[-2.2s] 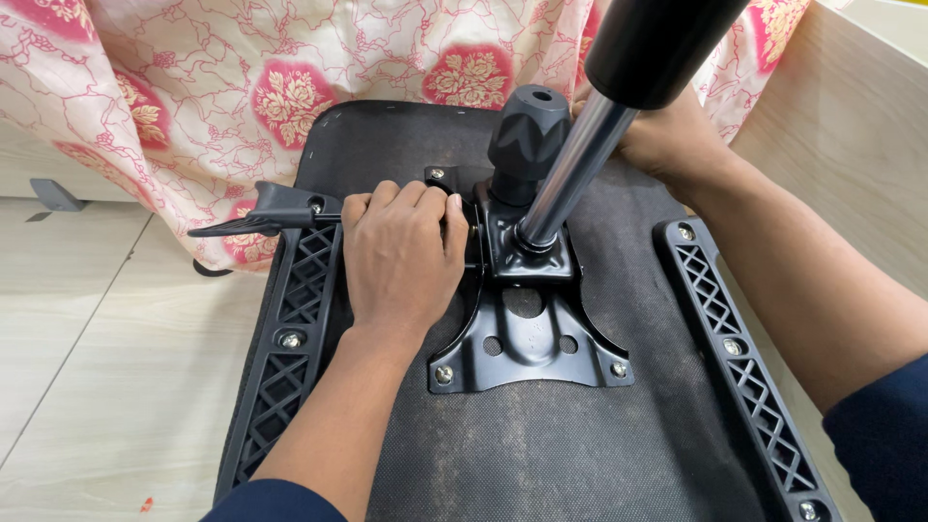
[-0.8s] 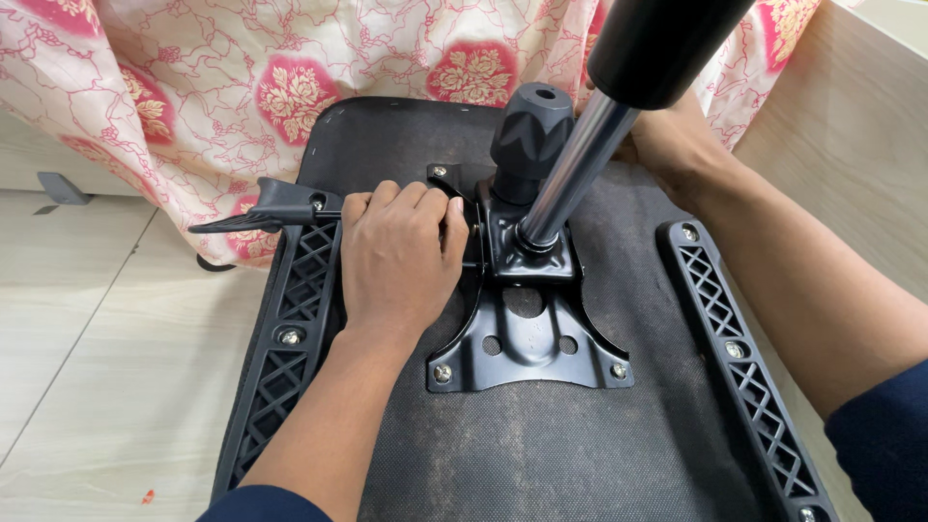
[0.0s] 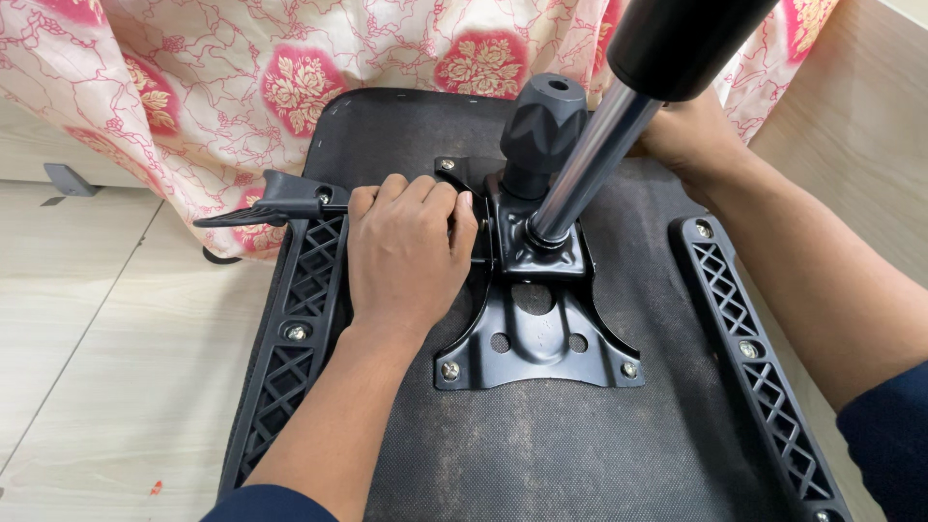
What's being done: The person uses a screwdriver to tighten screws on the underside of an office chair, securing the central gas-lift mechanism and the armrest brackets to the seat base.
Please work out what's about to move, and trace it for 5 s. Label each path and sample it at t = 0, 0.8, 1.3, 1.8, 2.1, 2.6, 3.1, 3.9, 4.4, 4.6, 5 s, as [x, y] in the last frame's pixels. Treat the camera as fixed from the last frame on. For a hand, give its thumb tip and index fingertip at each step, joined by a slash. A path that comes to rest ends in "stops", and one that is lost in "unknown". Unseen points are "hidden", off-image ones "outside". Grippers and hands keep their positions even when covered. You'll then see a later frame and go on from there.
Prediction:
black-handled screwdriver: hidden hidden [687, 189] [654, 247] [654, 246] [651, 245] [763, 222] [794, 248] [803, 256] [807, 255] [803, 248]
left hand: [469, 198]/[451, 223] [466, 197]/[448, 222] [555, 182]/[480, 86] [662, 192]/[594, 122] [638, 128]/[612, 179] [612, 125]/[595, 158] [571, 285]/[548, 236] [641, 390]/[626, 369] [651, 398]/[630, 377] [652, 397]/[632, 378] [657, 393]/[635, 378]
right hand: [610, 109]/[608, 108] [603, 111]/[605, 113] [640, 161]/[616, 165] [596, 223]/[582, 206] [608, 222]/[594, 208] [601, 221]/[590, 210] [708, 177]/[682, 164] [749, 192]/[717, 217] [747, 210]/[713, 238] stops

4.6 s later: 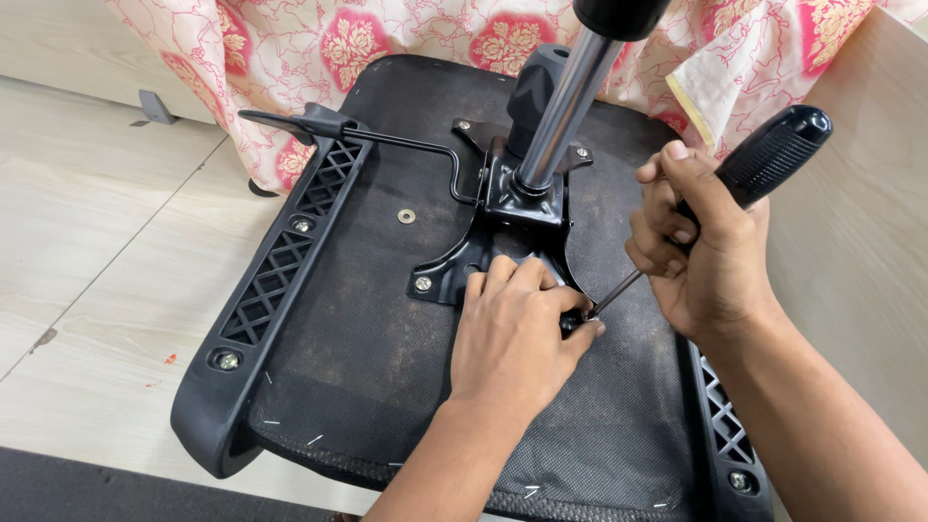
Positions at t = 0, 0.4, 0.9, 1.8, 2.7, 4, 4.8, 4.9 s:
black-handled screwdriver: [718, 194] [715, 188] [716, 201] [712, 204] [697, 199] [708, 214] [682, 213] [688, 210]
right hand: [677, 146]/[651, 175] [672, 148]/[650, 176] [666, 167]/[646, 194] [683, 228]/[681, 199] [651, 236]/[646, 219] [667, 244]/[654, 217] [642, 259]/[633, 242] [646, 246]/[637, 230]

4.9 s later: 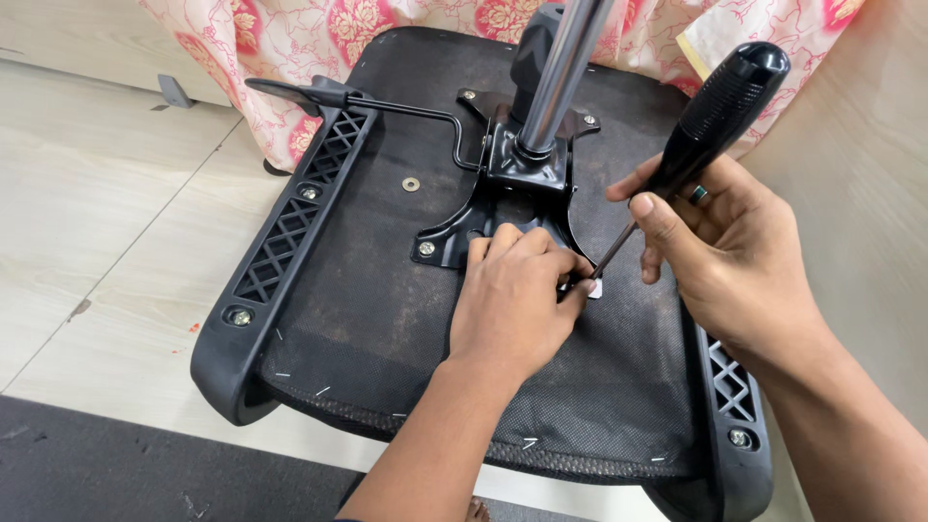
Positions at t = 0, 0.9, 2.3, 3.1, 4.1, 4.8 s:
right hand: [638, 199]/[631, 185] [659, 195]/[651, 160] [651, 190]/[652, 165] [667, 189]/[660, 148] [652, 198]/[669, 156] [674, 194]/[669, 152]

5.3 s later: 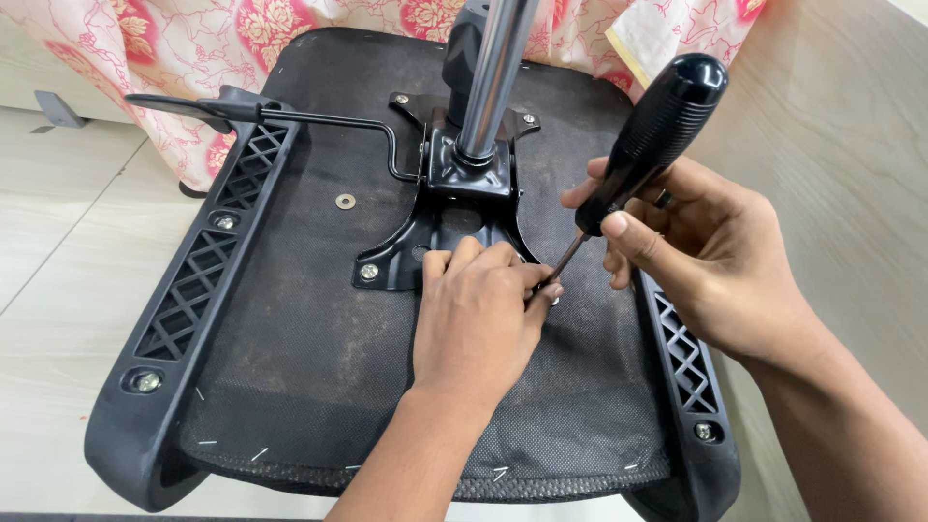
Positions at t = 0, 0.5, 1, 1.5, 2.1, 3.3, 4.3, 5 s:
black-handled screwdriver: [624, 177] [648, 175] [633, 171] [634, 169] [657, 176] [636, 164] [623, 165] [635, 173]
left hand: [558, 288]/[547, 274] [557, 291]/[545, 273] [560, 301]/[551, 274] [568, 293]/[548, 285] [560, 295]/[540, 292] [553, 293]/[544, 286] stops
right hand: [612, 221]/[598, 167] [616, 224]/[615, 171] [601, 222]/[608, 178] [583, 214]/[596, 181] [602, 212]/[612, 167] [599, 213]/[604, 177] [606, 204]/[605, 168] [597, 219]/[608, 169]

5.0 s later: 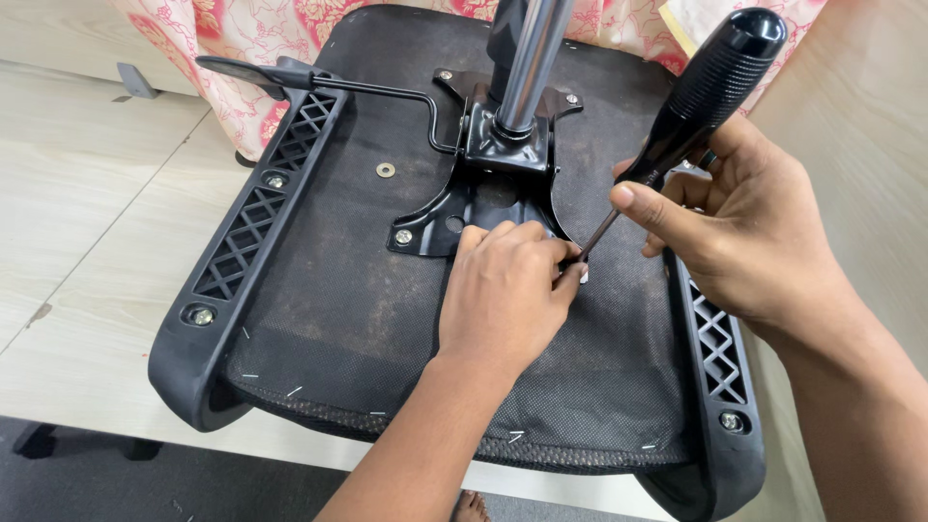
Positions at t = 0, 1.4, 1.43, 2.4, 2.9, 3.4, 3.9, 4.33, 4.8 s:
black-handled screwdriver: [666, 148] [678, 145] [675, 146] [654, 134] [626, 139] [650, 136] [663, 135] [672, 138] [685, 142]
right hand: [624, 193]/[640, 145] [648, 184]/[636, 147] [647, 183]/[635, 147] [628, 170]/[622, 125] [615, 188]/[602, 145] [606, 185]/[619, 135] [633, 173]/[629, 154] [638, 183]/[638, 140] [665, 181]/[665, 146]

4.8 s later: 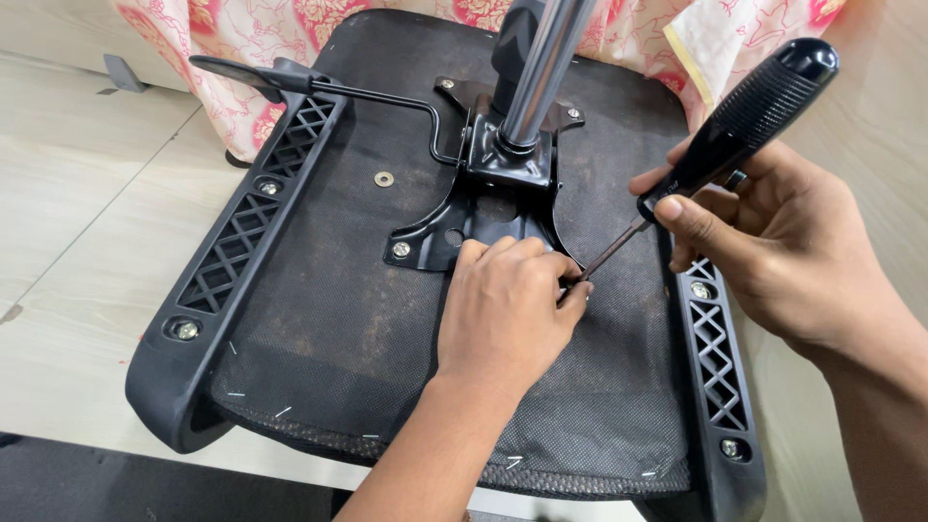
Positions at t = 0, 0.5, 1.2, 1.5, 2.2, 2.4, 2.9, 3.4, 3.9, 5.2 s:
black-handled screwdriver: [696, 165] [704, 179] [680, 152] [692, 161] [694, 164] [684, 162] [663, 162] stops
right hand: [674, 205]/[674, 168] [670, 211]/[661, 176] [645, 192]/[642, 173] [668, 200]/[650, 160] [661, 199]/[649, 180] [664, 208]/[641, 183] [636, 212]/[620, 196] [648, 203]/[624, 169] [644, 209]/[624, 188] [647, 204]/[631, 181]

